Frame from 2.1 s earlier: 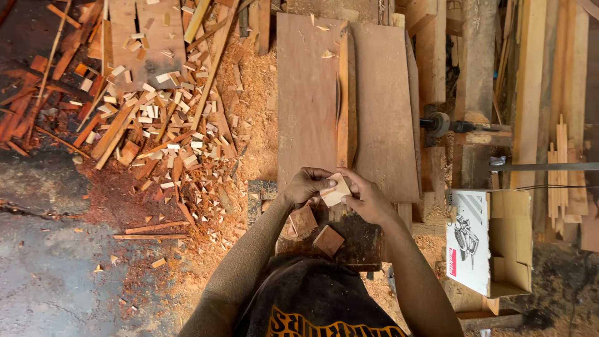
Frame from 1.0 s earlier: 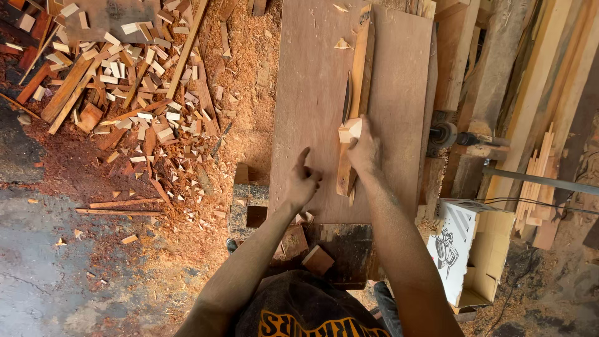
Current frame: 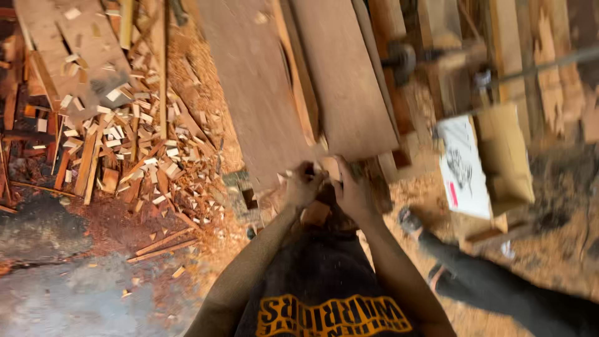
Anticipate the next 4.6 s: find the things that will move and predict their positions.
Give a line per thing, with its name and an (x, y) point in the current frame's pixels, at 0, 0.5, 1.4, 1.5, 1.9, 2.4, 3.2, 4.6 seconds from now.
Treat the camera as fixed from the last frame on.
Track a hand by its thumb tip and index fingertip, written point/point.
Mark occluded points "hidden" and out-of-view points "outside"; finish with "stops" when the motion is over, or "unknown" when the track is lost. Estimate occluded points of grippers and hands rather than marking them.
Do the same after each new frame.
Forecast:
small reddish wooden block: (275, 208) (275, 208) (300, 173) (305, 151) (298, 130) (291, 97) (307, 148) (315, 157)
left hand: (326, 171)/(316, 166) (254, 184)/(234, 171) (295, 188)/(285, 156) (297, 180)/(279, 149) (308, 173)/(285, 138) (303, 137)/(276, 115) (288, 174)/(284, 170) (300, 162)/(287, 151)
right hand: (333, 181)/(335, 154) (478, 186)/(480, 185) (309, 185)/(306, 156) (310, 162)/(313, 131) (298, 136)/(297, 104) (292, 103)/(292, 74) (313, 160)/(311, 133) (313, 173)/(309, 142)

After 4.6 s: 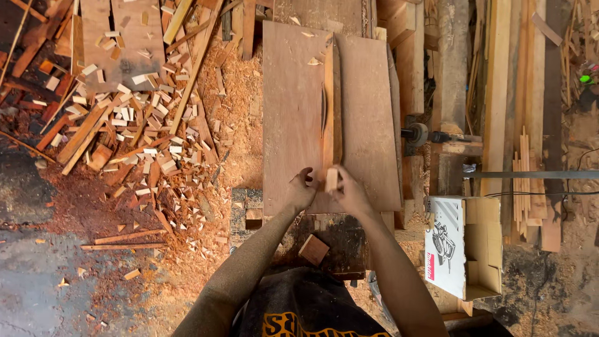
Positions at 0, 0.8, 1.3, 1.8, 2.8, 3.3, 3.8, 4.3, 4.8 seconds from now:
small reddish wooden block: (332, 180) (326, 123) (327, 114) (325, 196) (324, 195) (324, 158) (324, 130) (326, 117) (329, 205)
left hand: (320, 180)/(309, 167) (331, 153)/(316, 126) (293, 189)/(284, 176) (323, 197)/(319, 192) (318, 191)/(321, 177) (328, 193)/(321, 171) (332, 164)/(326, 138) (309, 216)/(307, 205) (324, 206)/(328, 208)
right hand: (330, 193)/(333, 165) (332, 131)/(337, 108) (333, 118)/(337, 96) (330, 211)/(338, 184) (333, 209)/(339, 179) (329, 166)/(334, 142) (329, 139)/(337, 116) (327, 123)/(332, 103) (334, 220)/(344, 205)

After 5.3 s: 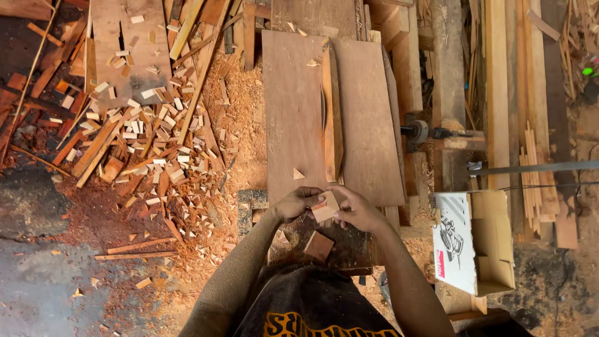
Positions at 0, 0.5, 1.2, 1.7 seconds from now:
small reddish wooden block: (325, 206) (324, 158) (325, 121) (329, 187)
left hand: (322, 198)/(327, 201) (327, 183)/(323, 167) (301, 202)/(298, 192) (288, 194)/(286, 176)
right hand: (334, 215)/(329, 186) (327, 167)/(333, 143) (328, 127)/(335, 106) (335, 196)/(338, 174)

